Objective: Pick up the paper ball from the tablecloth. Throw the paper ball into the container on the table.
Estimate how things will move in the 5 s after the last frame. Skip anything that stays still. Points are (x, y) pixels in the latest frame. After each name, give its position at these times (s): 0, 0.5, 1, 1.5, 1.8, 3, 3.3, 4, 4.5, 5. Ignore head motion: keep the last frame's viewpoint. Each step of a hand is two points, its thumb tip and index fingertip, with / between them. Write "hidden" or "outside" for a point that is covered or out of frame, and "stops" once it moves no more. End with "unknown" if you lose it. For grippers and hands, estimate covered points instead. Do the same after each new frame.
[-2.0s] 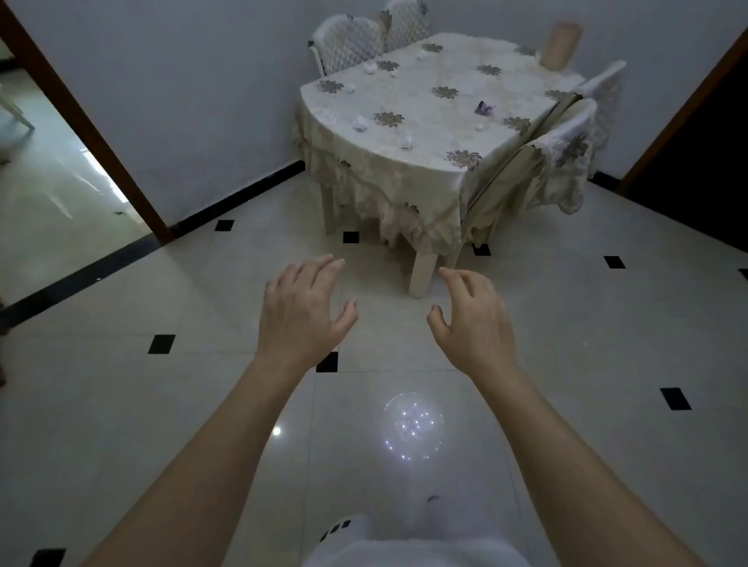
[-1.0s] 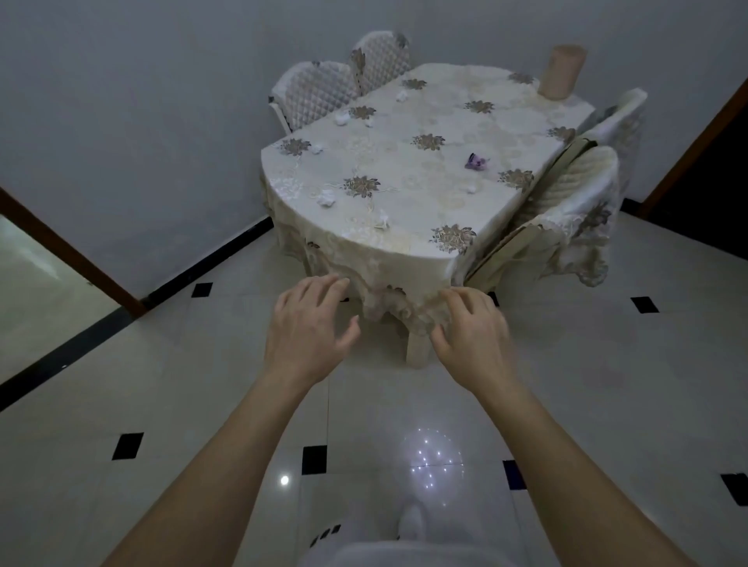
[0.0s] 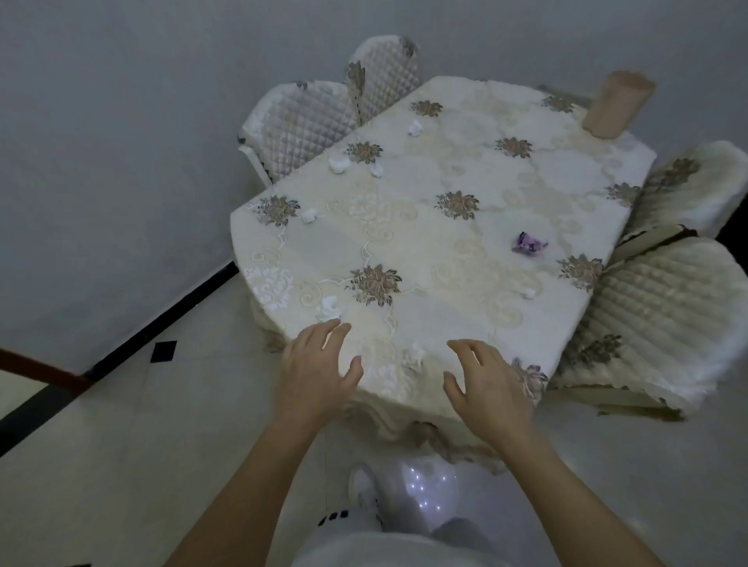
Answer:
crumpled white paper ball: (328, 309) (328, 309) (332, 310) (325, 317) (366, 295) (557, 302) (673, 394) outside outside outside
crumpled white paper ball: (414, 357) (414, 357) (409, 358) (412, 340) (426, 308) (631, 351) outside outside outside outside
left hand: (354, 359)/(344, 333) (327, 336)/(323, 315) (333, 324)/(330, 303) (325, 325)/(322, 319) (370, 301)/(370, 302) (570, 311)/(562, 321) (680, 406)/(676, 413) outside outside outside
right hand: (451, 380)/(452, 350) (418, 364)/(426, 338) (415, 376)/(417, 352) (409, 347)/(417, 350) (421, 311)/(419, 309) (616, 347)/(615, 350) outside/(740, 483) outside outside outside

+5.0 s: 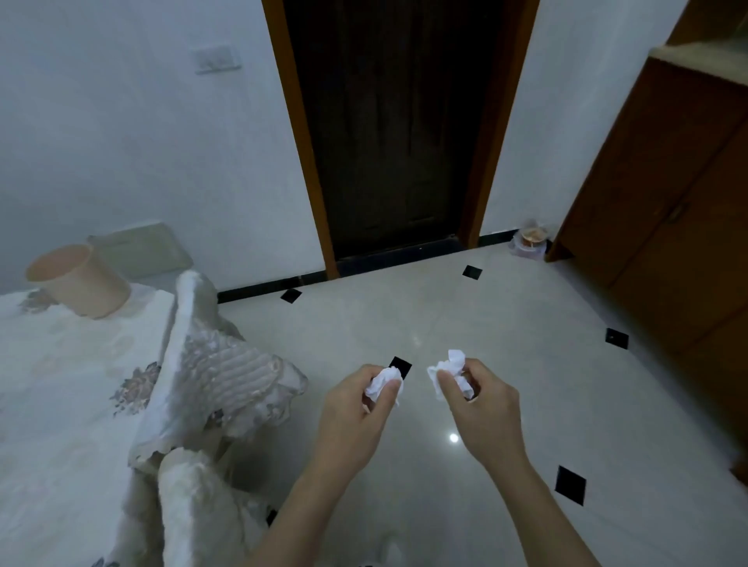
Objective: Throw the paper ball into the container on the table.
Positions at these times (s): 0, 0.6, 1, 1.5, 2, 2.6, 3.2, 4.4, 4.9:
crumpled white paper ball: (385, 382) (359, 241) (344, 189) (278, 181) (179, 161) (56, 186) (30, 236) hidden hidden
crumpled white paper ball: (451, 373) (412, 236) (388, 177) (317, 172) (216, 152) (96, 175) (29, 219) hidden hidden
left hand: (394, 381)/(395, 394) (366, 239)/(368, 247) (350, 185)/(352, 191) (282, 176)/(285, 184) (181, 154)/(186, 165) (57, 185)/(69, 187) (40, 234)/(28, 236) (18, 232)/outside (4, 220)/outside
right hand: (442, 373)/(445, 384) (407, 236)/(410, 245) (385, 176)/(388, 186) (314, 174)/(321, 180) (212, 152)/(222, 158) (93, 177)/(107, 178) (32, 213)/(26, 225) (23, 230)/outside (6, 206)/outside

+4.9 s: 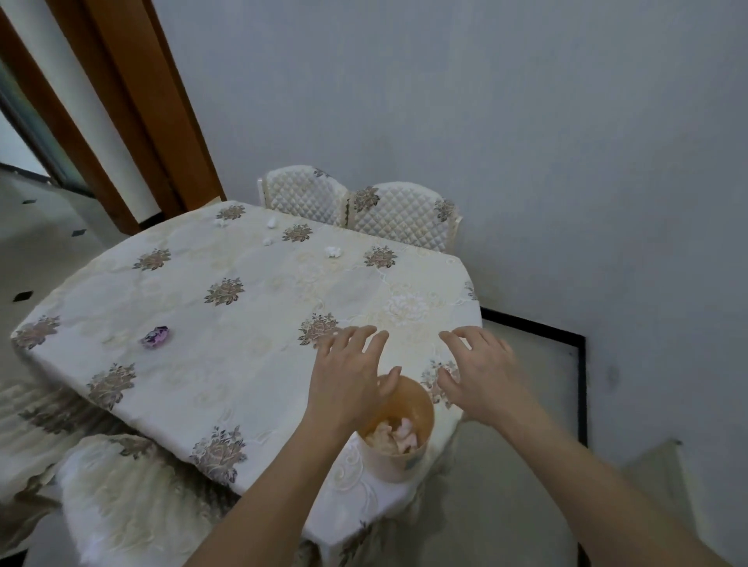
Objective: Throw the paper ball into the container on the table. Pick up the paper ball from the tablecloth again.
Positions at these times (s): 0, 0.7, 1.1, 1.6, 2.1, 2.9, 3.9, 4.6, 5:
left hand: (395, 370)/(380, 340) (542, 364)/(530, 336) (589, 300)/(576, 276) (587, 248)/(572, 234) (546, 197)/(532, 190) (470, 158)/(457, 156) (390, 147)/(378, 146) (311, 157)/(300, 159) (294, 171)/(284, 181)
right hand: (447, 372)/(449, 346) (594, 398)/(607, 378) (632, 321)/(635, 308) (617, 268)/(619, 253) (571, 209)/(570, 199) (489, 166)/(484, 159) (397, 143)/(387, 139) (317, 149)/(306, 148) (287, 166)/(274, 166)

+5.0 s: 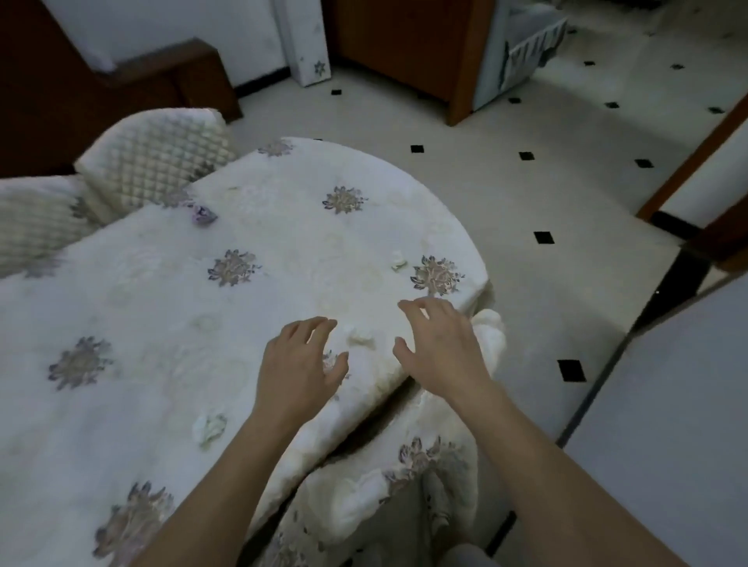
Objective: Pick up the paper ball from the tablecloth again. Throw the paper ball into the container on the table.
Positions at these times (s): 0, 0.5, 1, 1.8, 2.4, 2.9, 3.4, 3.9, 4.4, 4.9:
crumpled white paper ball: (209, 428) (209, 428) (209, 428) (222, 413) (225, 397) (206, 367) (168, 349) outside outside hidden
small white paper ball: (310, 325) (310, 325) (310, 325) (298, 324) (296, 322) (274, 296) (236, 273) (56, 501) outside outside
left hand: (343, 355)/(331, 330) (253, 399)/(229, 388) (192, 459)/(167, 454) (224, 418)/(211, 416) (221, 401)/(216, 405) (206, 353)/(200, 358) (172, 338)/(166, 349) outside outside unknown
right hand: (402, 345)/(406, 313) (327, 305)/(316, 278) (306, 318)/(297, 298) (300, 331)/(301, 324) (298, 325)/(309, 329) (266, 300)/(268, 299) (230, 277)/(250, 288) (49, 513)/(98, 496) outside outside

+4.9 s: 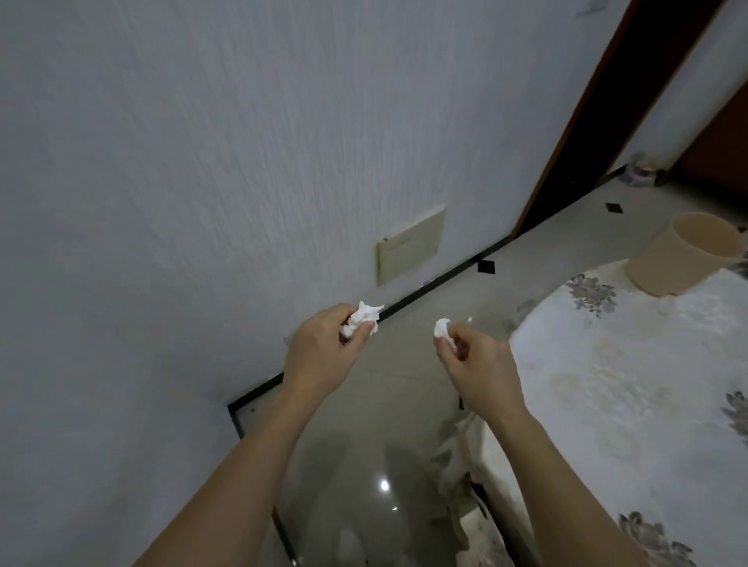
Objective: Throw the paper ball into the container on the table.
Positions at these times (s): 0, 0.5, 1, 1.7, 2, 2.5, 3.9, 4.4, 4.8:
crumpled white paper ball: (362, 318) (340, 226) (398, 135) (537, 105) (602, 89) (711, 109) outside hidden hidden
small white paper ball: (443, 330) (404, 242) (451, 158) (576, 124) (626, 106) (735, 130) (730, 201) hidden hidden
left hand: (366, 323)/(356, 333) (345, 232)/(340, 237) (403, 140)/(399, 145) (539, 105)/(532, 111) (604, 86)/(596, 94) (711, 107)/(698, 108) outside (734, 204)/outside outside
right hand: (439, 336)/(451, 361) (400, 246)/(403, 262) (447, 159)/(447, 169) (575, 120)/(570, 143) (625, 102)/(617, 124) (728, 133)/(718, 144) (735, 199)/(710, 194) (713, 202)/(707, 223) (743, 202)/outside

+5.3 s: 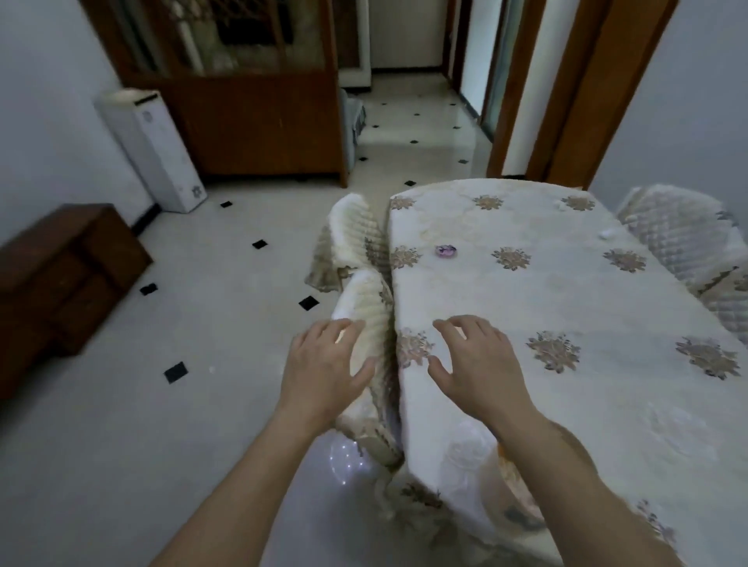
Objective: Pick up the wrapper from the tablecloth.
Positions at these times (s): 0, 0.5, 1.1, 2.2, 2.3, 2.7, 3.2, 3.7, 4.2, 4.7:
tiny white paper ball: hidden hidden (417, 230) (417, 230) (417, 230) (417, 230) (417, 230) (419, 232) (418, 229) (417, 198)
purple wrapper: (445, 250) (445, 250) (445, 250) (445, 250) (445, 250) (445, 250) (445, 250) (440, 251) (438, 252) (441, 221)
left hand: (371, 359)/(358, 330) (202, 366)/(188, 343) (166, 255)/(162, 242) (304, 157)/(308, 153) (322, 159)/(327, 156) (388, 172)/(398, 169) (413, 207)/(423, 209) (416, 229)/(425, 230) (418, 224)/(419, 227) (418, 194)/(418, 199)
right hand: (436, 360)/(442, 333) (289, 346)/(291, 319) (222, 258)/(232, 245) (329, 171)/(338, 168) (346, 173)/(356, 169) (408, 199)/(421, 198) (421, 233)/(441, 235) (430, 248)/(456, 245) (432, 249)/(434, 252) (436, 214)/(433, 223)

